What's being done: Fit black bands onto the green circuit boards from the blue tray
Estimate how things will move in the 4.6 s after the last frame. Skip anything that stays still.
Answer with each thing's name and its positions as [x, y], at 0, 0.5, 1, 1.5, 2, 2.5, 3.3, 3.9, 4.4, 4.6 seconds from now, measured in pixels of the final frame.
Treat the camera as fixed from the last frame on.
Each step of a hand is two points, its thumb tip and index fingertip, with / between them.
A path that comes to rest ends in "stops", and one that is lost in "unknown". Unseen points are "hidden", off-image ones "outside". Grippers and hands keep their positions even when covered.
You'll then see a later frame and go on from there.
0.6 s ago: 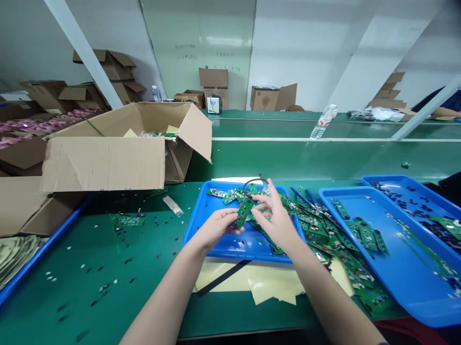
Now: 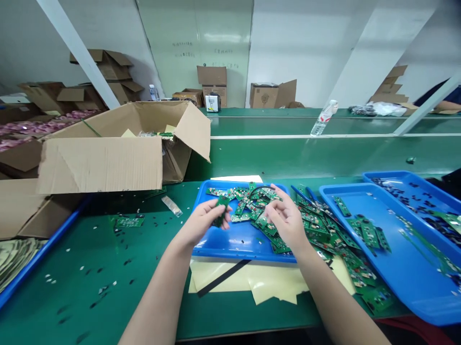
small green circuit board: [221, 211] [236, 216] [237, 214] [244, 217] [242, 223] [242, 227] [246, 231] [247, 234] [245, 208] [250, 217]
curled black band strip: [259, 188] [245, 239] [247, 239] [256, 234] [263, 219] [257, 222] [259, 222] [259, 215] [260, 210] [260, 207]
left hand: [232, 209]/[231, 213] [249, 221]/[237, 228] [251, 218]/[244, 221] [253, 215]/[247, 227] [251, 214]/[252, 219] [249, 218]/[254, 222] [253, 218]/[254, 229] [257, 219]/[253, 240] [247, 214]/[247, 202] [255, 224]/[256, 210]
right hand: [266, 208]/[267, 187] [255, 219]/[244, 213] [256, 215]/[253, 215] [257, 213]/[256, 211] [260, 214]/[254, 213] [254, 222]/[244, 203] [257, 222]/[246, 206] [259, 217]/[253, 221] [278, 208]/[274, 208] [260, 216]/[260, 216]

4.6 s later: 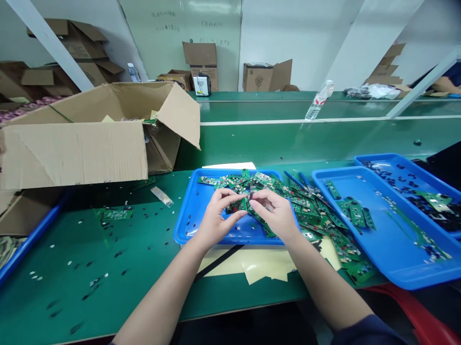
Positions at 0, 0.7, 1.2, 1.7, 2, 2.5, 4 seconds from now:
curled black band strip: [251, 195] [264, 196] [275, 212] [255, 223] [257, 222] [260, 193] [257, 208]
left hand: [246, 211]/[247, 197] [237, 207]/[242, 194] [244, 213]/[247, 198] [240, 209]/[241, 193] stops
right hand: [251, 203]/[251, 203] [249, 201]/[246, 211] [246, 214]/[253, 221] [244, 210]/[242, 209] [242, 209]/[246, 212] [262, 196]/[257, 187] [249, 205]/[243, 209]

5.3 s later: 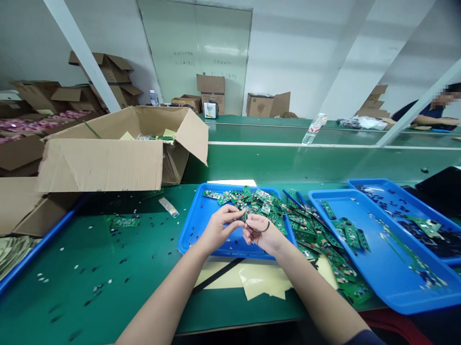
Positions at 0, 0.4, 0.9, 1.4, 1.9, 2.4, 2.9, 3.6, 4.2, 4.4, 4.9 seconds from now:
small green circuit board: [244, 218] [243, 215] [244, 218] [243, 216] [244, 231] hidden hidden hidden hidden hidden hidden
small green circuit board: hidden hidden hidden hidden hidden hidden hidden [249, 210] [220, 203] [221, 213] [235, 218]
curled black band strip: [266, 227] [264, 228] [266, 228] [263, 234] [258, 209] [288, 196] [314, 185] [257, 192] [247, 199] [240, 211] [257, 213]
left hand: [244, 223]/[248, 214] [242, 221]/[246, 210] [244, 223]/[247, 212] [242, 214]/[247, 216] [250, 222]/[252, 226] [235, 225]/[238, 214] [238, 224]/[240, 222] [236, 219]/[245, 214] [221, 198]/[222, 200] [226, 201]/[226, 206] [249, 223]/[239, 227]
right hand: [245, 221]/[249, 229] [247, 218]/[248, 227] [246, 220]/[251, 229] [251, 218]/[253, 221] [253, 219]/[254, 202] [341, 211]/[346, 193] [307, 208]/[321, 188] [252, 211]/[259, 195] [251, 216]/[254, 202] [248, 220]/[246, 213] [256, 215]/[251, 202]

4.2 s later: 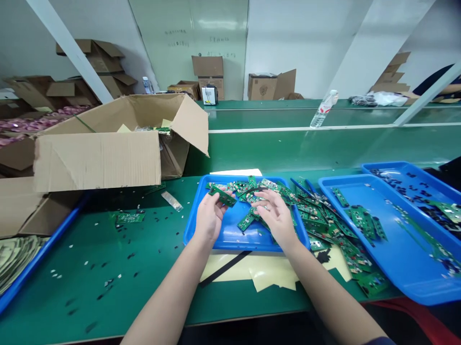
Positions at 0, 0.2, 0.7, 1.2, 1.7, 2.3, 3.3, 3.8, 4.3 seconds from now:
small green circuit board: [223, 196] [225, 206] [240, 211] [246, 213] [245, 224] [247, 228] [248, 221] [244, 214] [257, 212]
curled black band strip: [252, 191] [244, 203] [263, 205] [259, 205] [263, 221] [262, 221] [271, 214] hidden hidden
left hand: [223, 191]/[226, 193] [230, 194]/[230, 199] [255, 217]/[245, 221] [258, 214]/[250, 221] [252, 215]/[255, 225] [253, 217]/[255, 232] [252, 207]/[251, 227] [247, 203]/[247, 219] [256, 218]/[263, 204]
right hand: [257, 209]/[260, 193] [254, 213]/[252, 205] [262, 207]/[257, 193] [260, 206]/[262, 210] [254, 219]/[257, 227] [255, 220]/[260, 229] [260, 210]/[258, 215] [262, 209]/[273, 183] [262, 207]/[260, 213]

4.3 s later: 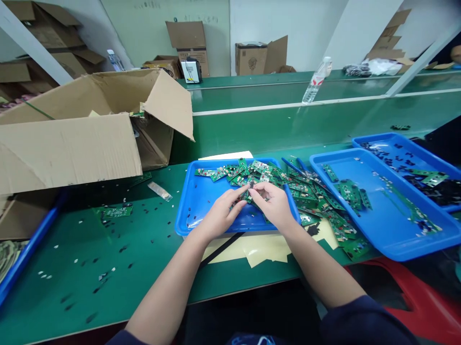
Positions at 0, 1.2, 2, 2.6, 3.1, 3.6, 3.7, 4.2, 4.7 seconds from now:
left hand: [245, 201]/[252, 186] [246, 206]/[247, 190] [244, 197]/[244, 188] [249, 207]/[249, 195] [248, 208]/[250, 192] [249, 210]/[252, 195] [248, 208]/[250, 193] [241, 197]/[241, 184] [240, 198]/[244, 187]
right hand: [251, 190]/[249, 196] [244, 199]/[250, 205] [245, 196]/[247, 200] [263, 183]/[261, 171] [256, 188]/[257, 192] [255, 191]/[257, 195] [255, 191]/[257, 196] [256, 198]/[250, 178] [247, 197]/[250, 206]

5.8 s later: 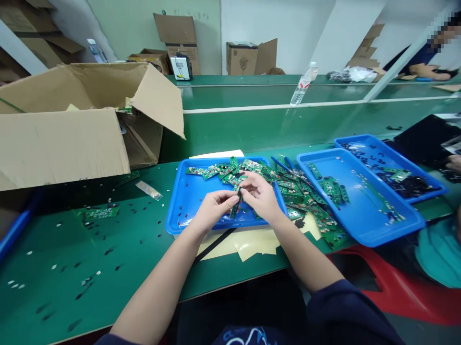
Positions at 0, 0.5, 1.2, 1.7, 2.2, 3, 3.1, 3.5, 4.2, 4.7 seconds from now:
long black band strip: [215, 243] [215, 243] [215, 243] [215, 243] [215, 243] [220, 251] [220, 251] [223, 249] [225, 247] [258, 226]
left hand: [242, 199]/[243, 195] [234, 190]/[235, 187] [205, 208]/[207, 200] [199, 268]/[198, 251] [198, 269]/[200, 262] [197, 285]/[199, 262] [197, 284]/[198, 260] [189, 277]/[198, 257] [200, 270]/[203, 256] [201, 270]/[204, 256]
right hand: [242, 190]/[241, 173] [350, 190]/[357, 180] [303, 222]/[306, 226] [306, 219]/[321, 227] [218, 267]/[213, 266] [202, 276]/[202, 276] [202, 277]/[202, 278] [202, 276]/[200, 276] [209, 263]/[209, 267] [332, 198]/[333, 197]

